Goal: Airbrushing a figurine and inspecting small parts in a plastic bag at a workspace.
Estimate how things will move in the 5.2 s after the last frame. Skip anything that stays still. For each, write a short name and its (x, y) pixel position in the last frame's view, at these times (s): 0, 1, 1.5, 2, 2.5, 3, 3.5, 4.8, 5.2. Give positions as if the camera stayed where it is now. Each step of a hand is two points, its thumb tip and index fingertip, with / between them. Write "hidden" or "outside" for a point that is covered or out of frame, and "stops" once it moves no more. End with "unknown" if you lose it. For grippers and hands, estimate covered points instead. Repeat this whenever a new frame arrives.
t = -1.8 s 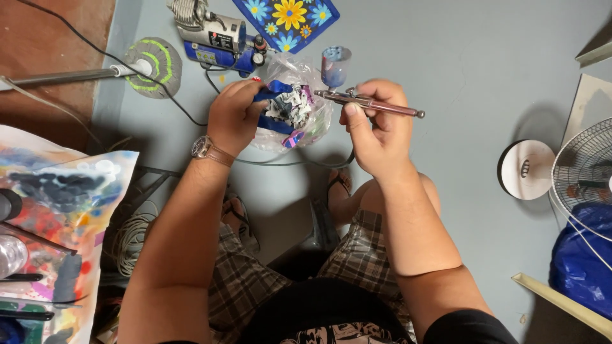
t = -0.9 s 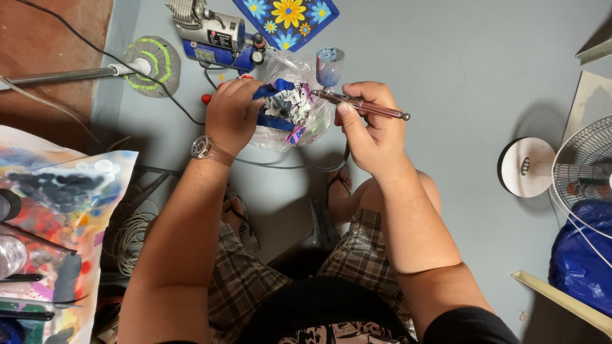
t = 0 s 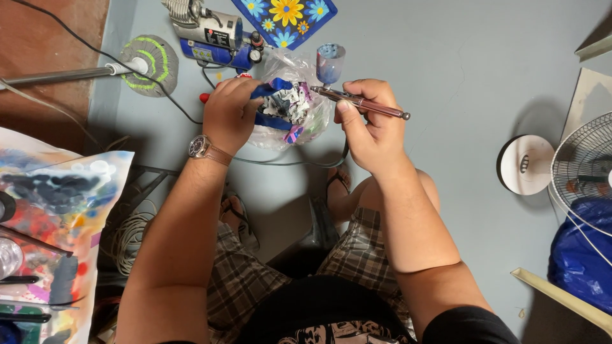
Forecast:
red and blue Spider-Man figurine: (261, 95) (258, 93) (236, 81) (238, 79) stops
maroon airbrush with paint cup: (355, 100) (360, 97) (347, 109) (344, 108) stops
left hand: (261, 96)/(261, 85) (260, 92)/(256, 82) (236, 85)/(233, 66) (238, 86)/(233, 68) (239, 86)/(234, 68) (240, 87)/(235, 69) stops
right hand: (345, 100)/(347, 87) (351, 100)/(357, 86) (337, 114)/(337, 95) (333, 114)/(338, 100) (335, 113)/(339, 100) (336, 113)/(340, 101) (335, 114)/(337, 103) stops

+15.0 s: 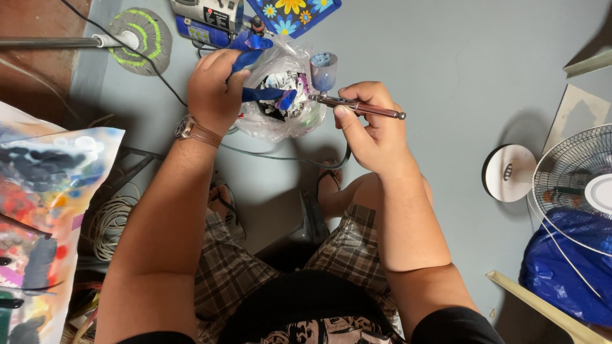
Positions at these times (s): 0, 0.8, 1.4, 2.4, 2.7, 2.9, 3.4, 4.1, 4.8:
red and blue Spider-Man figurine: (243, 64) (244, 64) (251, 75) (256, 94) stops
maroon airbrush with paint cup: (351, 104) (356, 101) (372, 94) (358, 92) stops
left hand: (242, 73)/(243, 57) (243, 73)/(243, 57) (256, 73)/(252, 62) (264, 89)/(262, 76) (262, 91)/(262, 78) stops
right hand: (341, 108)/(346, 98) (345, 106)/(349, 88) (362, 98)/(368, 78) (350, 93)/(350, 76) (352, 94)/(354, 78) stops

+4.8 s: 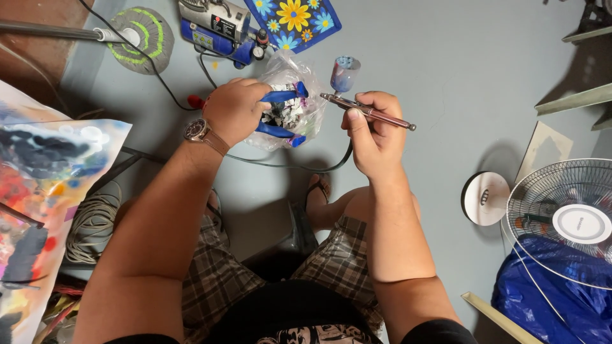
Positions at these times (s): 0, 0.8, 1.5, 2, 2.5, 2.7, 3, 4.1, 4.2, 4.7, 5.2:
red and blue Spider-Man figurine: (263, 103) (264, 105) (263, 102) (262, 102) (260, 97) (252, 86) stops
maroon airbrush with paint cup: (363, 110) (362, 108) (363, 107) (362, 107) (364, 106) (357, 114) (348, 116) (342, 121) (343, 122) (348, 118) (348, 118)
left hand: (266, 103)/(269, 89) (267, 104)/(271, 90) (266, 101)/(268, 87) (266, 102)/(268, 89) (264, 95)/(264, 83) (258, 84)/(257, 73) (252, 87)/(251, 72) (255, 88)/(257, 72) stops
right hand: (355, 110)/(359, 99) (355, 107)/(360, 98) (354, 108)/(358, 98) (354, 108)/(358, 98) (356, 109)/(361, 91) (349, 116)/(350, 99) (340, 121)/(340, 110) (334, 126)/(334, 115) (333, 126)/(334, 115) (339, 122)/(340, 112) (340, 121)/(342, 112)

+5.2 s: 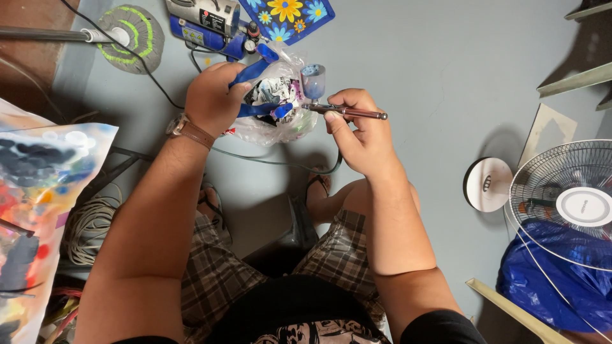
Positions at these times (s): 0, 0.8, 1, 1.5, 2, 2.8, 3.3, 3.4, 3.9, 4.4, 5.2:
maroon airbrush with paint cup: (339, 110) (335, 115) (335, 113) (338, 112) (336, 112) (360, 106) (360, 96) stops
left hand: (245, 85)/(246, 69) (245, 85)/(245, 70) (245, 85)/(247, 72) (245, 85)/(246, 71) (245, 85)/(247, 72) (251, 74)/(251, 62) (244, 78)/(251, 65) (249, 80)/(251, 66) (234, 84)/(257, 75) (253, 85)/(274, 84) (251, 86)/(274, 84)
right hand: (331, 114)/(332, 104) (325, 121)/(328, 109) (327, 118)/(330, 108) (330, 116)/(332, 106) (328, 117)/(330, 107) (350, 107)/(353, 101) (350, 96)/(359, 95) stops

